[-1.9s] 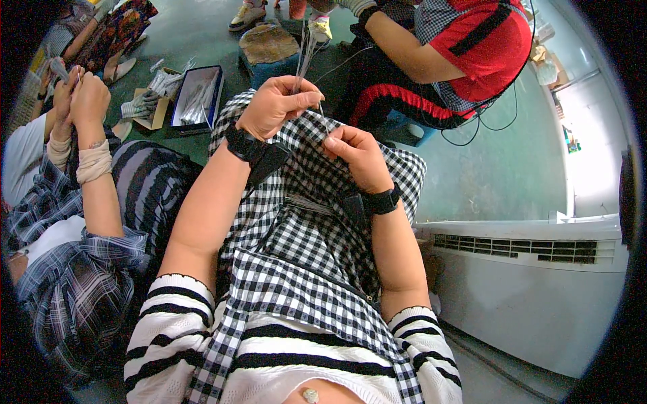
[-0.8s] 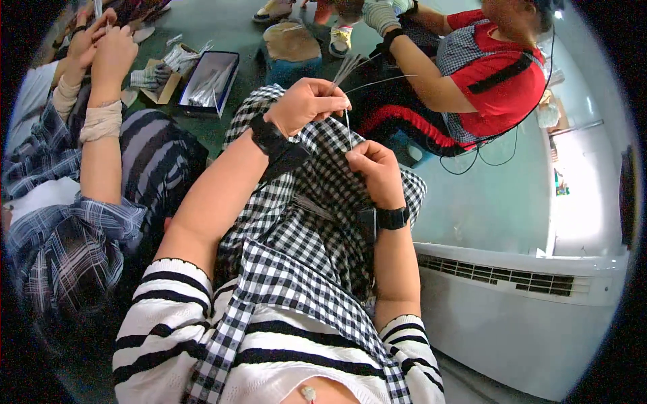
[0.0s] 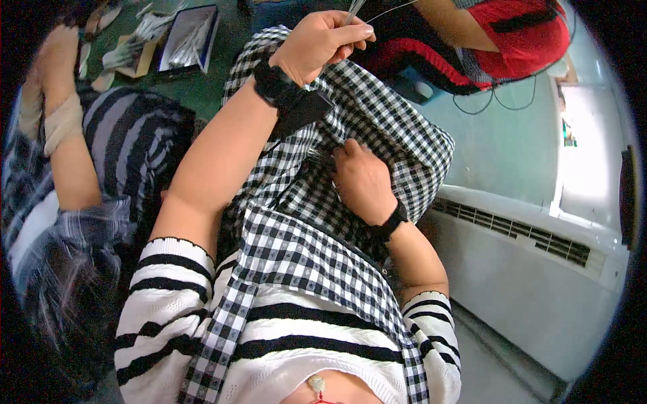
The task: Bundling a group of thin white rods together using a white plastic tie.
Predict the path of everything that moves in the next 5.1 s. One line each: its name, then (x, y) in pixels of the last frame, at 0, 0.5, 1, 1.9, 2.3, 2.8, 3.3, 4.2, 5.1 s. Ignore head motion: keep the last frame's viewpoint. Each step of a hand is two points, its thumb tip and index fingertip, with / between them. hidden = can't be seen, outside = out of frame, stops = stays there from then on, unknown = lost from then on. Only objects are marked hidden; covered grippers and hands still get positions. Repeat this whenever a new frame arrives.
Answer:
bundle of long thin white ties: (351, 14) (363, 15) (350, 19) (325, 66) (311, 96) (291, 99) (335, 105) (357, 143) (385, 125)
bunch of short white rods: (323, 158) (313, 156) (316, 155) (322, 158) (345, 174) (352, 172) (361, 179) (442, 189) (383, 171)
left hand: (368, 30)/(371, 39) (360, 41)/(361, 43) (351, 40)/(350, 46) (297, 124)/(293, 135) (318, 126)/(318, 136) (302, 132)/(306, 141) (337, 131)/(337, 143) (348, 166)/(343, 172) (383, 168)/(396, 157)
right hand: (340, 170)/(343, 160) (325, 177)/(326, 177) (326, 187)/(327, 184) (334, 182)/(336, 177) (347, 187)/(350, 183) (350, 188)/(355, 187) (355, 191)/(359, 190) (433, 194)/(431, 197) (367, 183)/(361, 183)

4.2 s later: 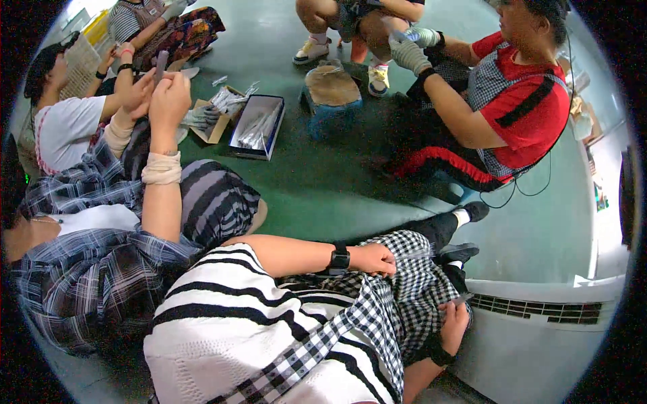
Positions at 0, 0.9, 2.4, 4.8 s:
bundle of long thin white ties: (406, 256) (430, 249) (422, 229) (437, 247)
bunch of short white rods: (458, 301) (421, 279) (414, 258) (440, 279)
left hand: (395, 271)/(390, 274) (422, 277)/(431, 271) (421, 243)/(425, 254) (434, 270)/(438, 269)
right hand: (450, 304)/(448, 306) (406, 285)/(401, 285) (415, 266)/(407, 266) (441, 290)/(439, 291)

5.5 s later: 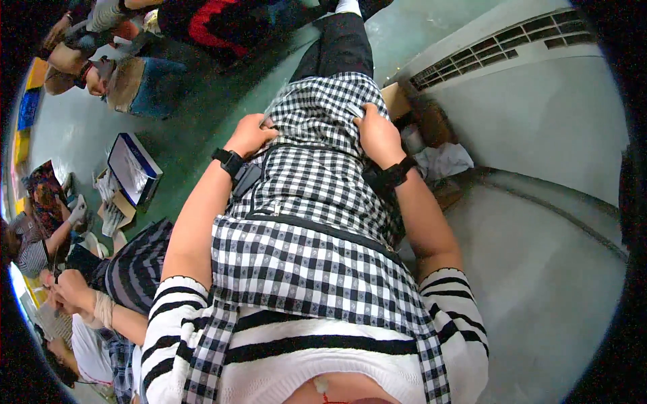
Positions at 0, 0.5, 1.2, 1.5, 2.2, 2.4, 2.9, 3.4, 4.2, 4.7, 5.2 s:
bundle of long thin white ties: (265, 121) (279, 116) (307, 106) (303, 106) (269, 101) (291, 98) (294, 114) (296, 94) (292, 100) (297, 87) (281, 83)
bunch of short white rods: (359, 111) (411, 74) hidden hidden (339, 115) (327, 120) (318, 141) (317, 127) (321, 140) (314, 141) (313, 140)
left hand: (275, 133)/(268, 126) (268, 103)/(265, 95) (317, 126)/(319, 133) (312, 119)/(318, 125) (296, 118)/(298, 108) (317, 124)/(320, 106) (313, 129)/(320, 124) (310, 114)/(314, 120) (324, 127)/(331, 129) (317, 120)/(326, 104) (301, 105)/(312, 96)
right hand: (357, 120)/(366, 119) (410, 88)/(413, 84) (331, 129)/(340, 128) (339, 130)/(349, 127) (346, 123)/(355, 127) (333, 132)/(335, 144) (322, 147)/(313, 151) (319, 135)/(315, 144) (327, 135)/(322, 149) (322, 139)/(318, 157) (319, 165)/(320, 134)

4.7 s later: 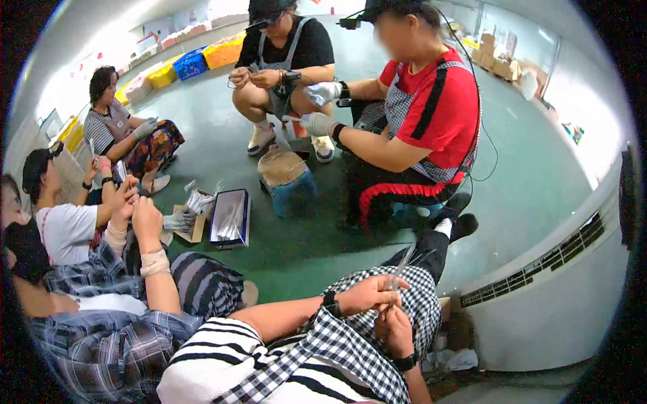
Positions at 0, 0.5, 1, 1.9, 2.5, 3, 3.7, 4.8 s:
bundle of long thin white ties: (398, 273) (390, 265) (393, 278) (355, 258) (363, 261) (364, 263) (366, 267) (386, 288)
bunch of short white rods: (387, 306) (387, 305) (393, 322) (388, 301) (384, 307) (375, 304) (377, 299) (388, 306)
left hand: (398, 295)/(406, 289) (394, 283)/(400, 281) (397, 289)/(403, 289) (366, 270)/(368, 266) (370, 276)/(373, 274) unknown
right hand: (391, 308)/(382, 317) (381, 320)/(395, 303) (384, 324)/(391, 316) (396, 313)/(396, 312) (391, 318)/(396, 310) (386, 315)/(386, 315) (386, 312)/(387, 312) (416, 297)/(433, 281)

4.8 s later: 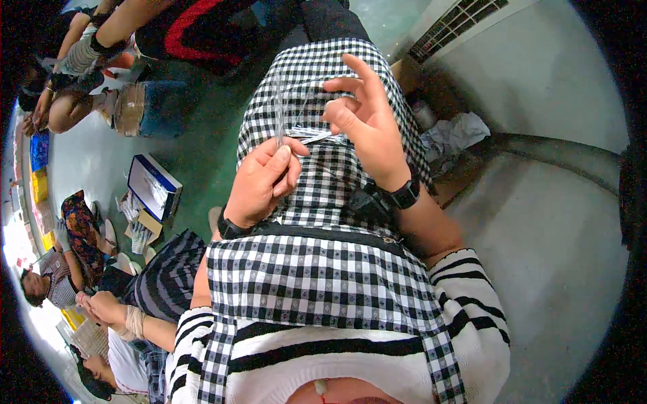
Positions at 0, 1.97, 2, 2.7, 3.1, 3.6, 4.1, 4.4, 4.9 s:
bundle of long thin white ties: (280, 126) (306, 134) (306, 134) (303, 136) (302, 131) (229, 123) (281, 108) (294, 117) (286, 121)
single white plastic tie: hidden hidden hidden hidden (320, 112) (404, 135) (306, 137) (325, 138) (316, 139)
left hand: (285, 147)/(305, 152) (301, 158)/(316, 170) (301, 159)/(315, 171) (301, 160)/(315, 172) (299, 155)/(314, 167) (252, 138)/(264, 141) (298, 131)/(313, 134) (312, 142)/(323, 149) (306, 144)/(319, 153)
right hand: (327, 109)/(339, 64) (334, 113)/(327, 94) (335, 113)/(327, 94) (339, 109)/(335, 103) (340, 107)/(336, 103) (436, 81)/(441, 78) (330, 120)/(323, 114) (336, 118)/(330, 109) (327, 126)/(322, 119)

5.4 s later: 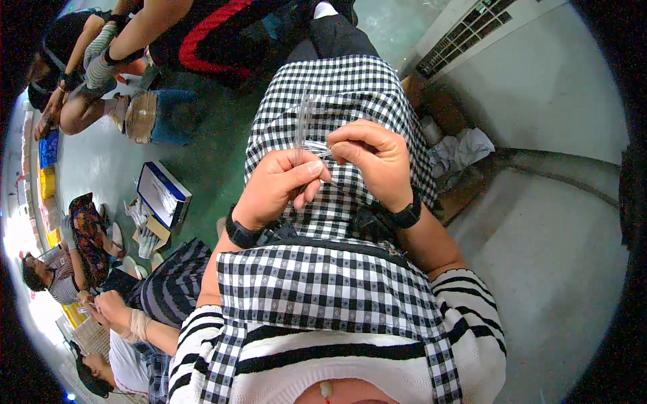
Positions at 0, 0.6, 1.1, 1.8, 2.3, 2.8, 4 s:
bundle of long thin white ties: (301, 139) (275, 139) (260, 136) (247, 128) (236, 109) (247, 98) (298, 112)
single white plastic tie: (326, 157) (351, 137) (373, 118) (345, 120) (327, 110) (334, 107) (329, 145)
left hand: (319, 163)/(327, 179) (302, 161)/(311, 171) (289, 157)/(291, 162) (290, 148)/(288, 147) (269, 143)/(268, 144) (276, 141)/(274, 140) (308, 149)/(312, 146)
right hand: (337, 147)/(331, 140) (406, 108)/(400, 108) (420, 102)/(411, 102) (418, 113)/(415, 100) (413, 85)/(408, 87) (407, 92)/(407, 98) (349, 134)/(349, 138)

